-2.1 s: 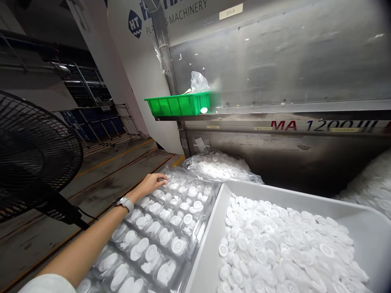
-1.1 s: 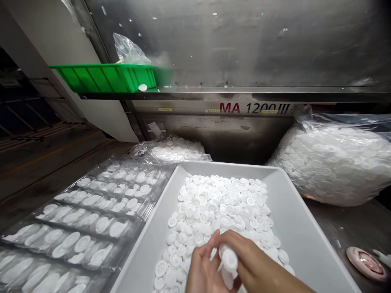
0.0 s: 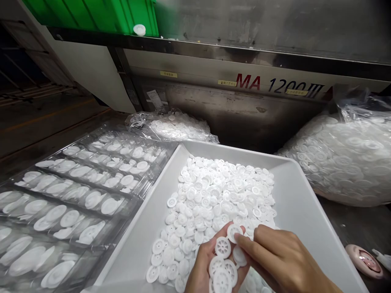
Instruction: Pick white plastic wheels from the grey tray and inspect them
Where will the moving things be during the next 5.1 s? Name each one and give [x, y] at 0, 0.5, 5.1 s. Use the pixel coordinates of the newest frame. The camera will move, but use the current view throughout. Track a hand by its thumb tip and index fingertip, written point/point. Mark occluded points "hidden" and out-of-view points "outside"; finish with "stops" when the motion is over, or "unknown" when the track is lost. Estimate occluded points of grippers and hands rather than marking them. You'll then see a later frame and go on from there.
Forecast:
right hand: [247, 254]/[233, 236] [243, 266]/[236, 257] [227, 274]/[219, 238]

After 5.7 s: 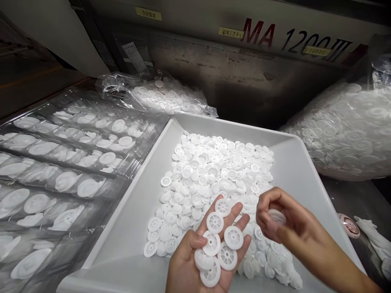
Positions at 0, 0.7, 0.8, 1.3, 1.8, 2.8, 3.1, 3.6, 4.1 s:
right hand: [264, 225]/[259, 220] [263, 238]/[245, 227] [262, 240]/[245, 231] [247, 273]/[240, 267] [259, 253]/[247, 246] [248, 248]/[243, 236] [255, 258]/[236, 242] [251, 275]/[230, 269] outside/[217, 267]

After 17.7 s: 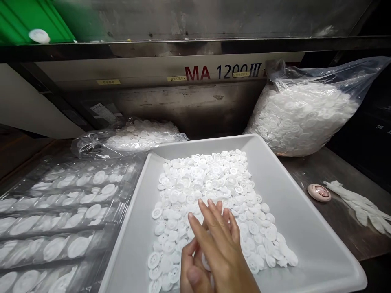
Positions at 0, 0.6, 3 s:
handful of white plastic wheels: [206, 259] [214, 255] [211, 246]
left hand: [193, 247]/[200, 231] [201, 239]/[213, 208] [210, 244]/[214, 214]
right hand: [186, 268]/[189, 219] [220, 247]/[214, 219] [228, 258]/[231, 269]

